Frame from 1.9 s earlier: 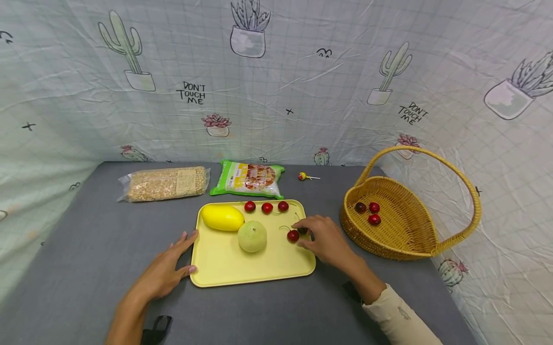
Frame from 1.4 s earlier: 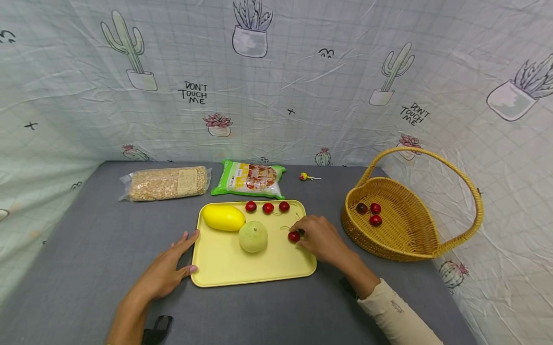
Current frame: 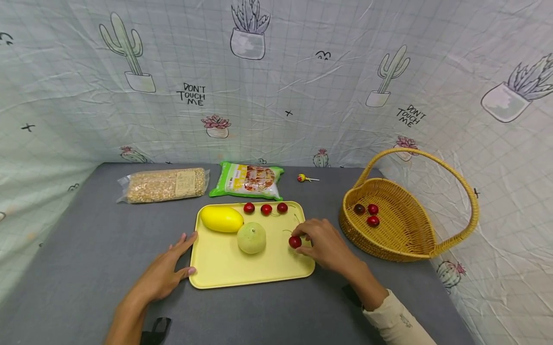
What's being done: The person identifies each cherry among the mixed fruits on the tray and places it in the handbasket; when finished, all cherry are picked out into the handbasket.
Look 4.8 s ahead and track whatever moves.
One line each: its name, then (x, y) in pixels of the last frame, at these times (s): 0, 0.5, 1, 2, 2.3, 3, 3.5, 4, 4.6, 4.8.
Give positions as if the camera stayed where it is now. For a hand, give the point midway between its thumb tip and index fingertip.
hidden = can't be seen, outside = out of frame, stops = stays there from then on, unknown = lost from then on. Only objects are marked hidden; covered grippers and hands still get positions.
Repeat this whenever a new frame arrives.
red cherry: (295, 241) (304, 235) (318, 228) (350, 215) (358, 214) (375, 209) (381, 206) (382, 201) (382, 198) (382, 196)
right hand: (292, 246) (301, 238) (313, 232) (348, 218) (357, 216) (373, 212) (379, 208) (380, 202) (380, 197) (380, 195)

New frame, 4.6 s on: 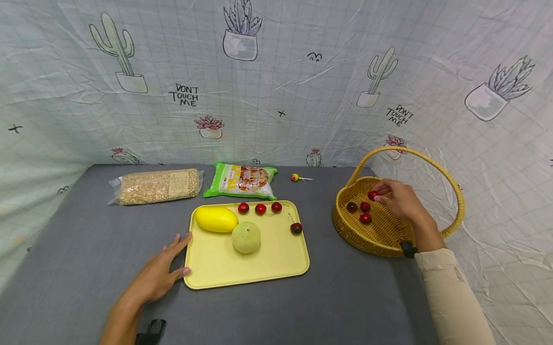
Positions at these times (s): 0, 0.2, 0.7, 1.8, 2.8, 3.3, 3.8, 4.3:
right hand: (372, 194) (371, 193) (370, 192) (368, 200) (365, 192) (359, 194) (345, 200) (323, 211)

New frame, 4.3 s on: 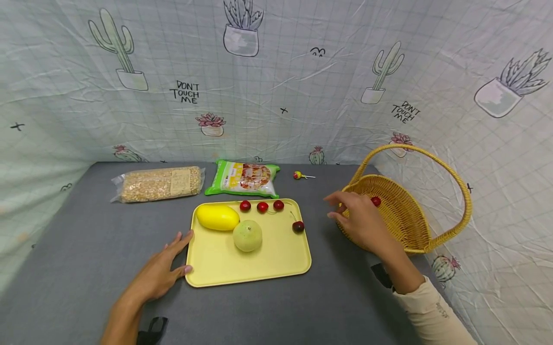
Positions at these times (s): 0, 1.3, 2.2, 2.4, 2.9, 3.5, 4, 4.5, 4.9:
dark cherry: (298, 227) (298, 227) (298, 229) (298, 230) (297, 233) (294, 231) (297, 228) (306, 223) (315, 218)
right hand: (325, 210) (294, 226) (294, 233) (294, 234) (293, 238) (290, 237) (293, 232) (301, 227) (311, 222)

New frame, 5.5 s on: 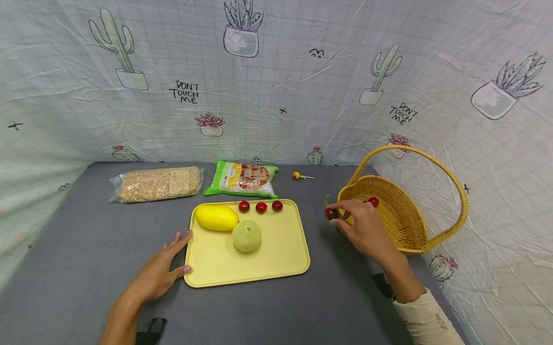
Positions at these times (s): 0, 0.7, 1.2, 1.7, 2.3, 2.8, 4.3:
dark cherry: (331, 213) (351, 210) (365, 205) (375, 205) (373, 205) (366, 207) (357, 215)
right hand: (328, 216) (349, 212) (363, 208) (371, 206) (367, 205) (365, 208) (359, 214)

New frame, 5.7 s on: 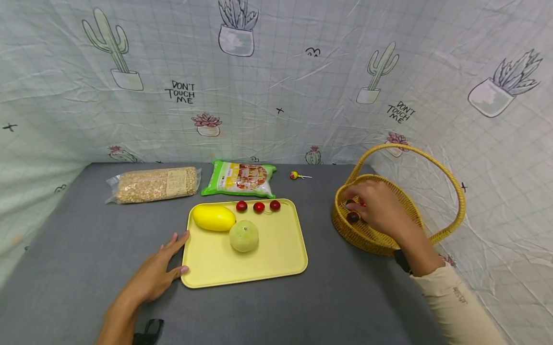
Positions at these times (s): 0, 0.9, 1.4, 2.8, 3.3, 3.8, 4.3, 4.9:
red cherry: (258, 207) (258, 207) (258, 207) (258, 207) (258, 207) (257, 209) (262, 212) (273, 215)
right hand: (343, 203) (307, 206) (291, 207) (258, 210) (256, 211) (254, 212) (258, 216) (270, 219)

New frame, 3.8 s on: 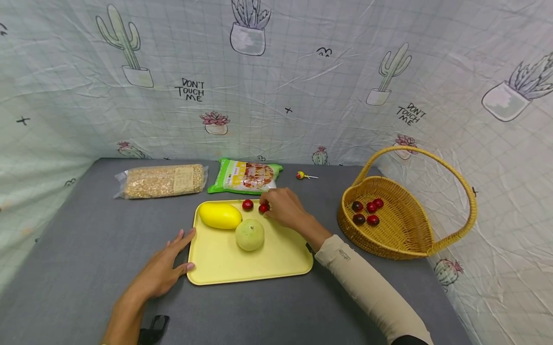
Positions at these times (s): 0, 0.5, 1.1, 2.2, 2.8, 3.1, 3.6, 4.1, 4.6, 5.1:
red cherry: (264, 208) (269, 211) (280, 215) (308, 223) (324, 222) (332, 220) (346, 220) (357, 216) (367, 205) (370, 197)
right hand: (260, 211) (264, 215) (276, 219) (304, 226) (320, 225) (329, 224) (343, 224) (355, 220) (364, 209) (369, 198)

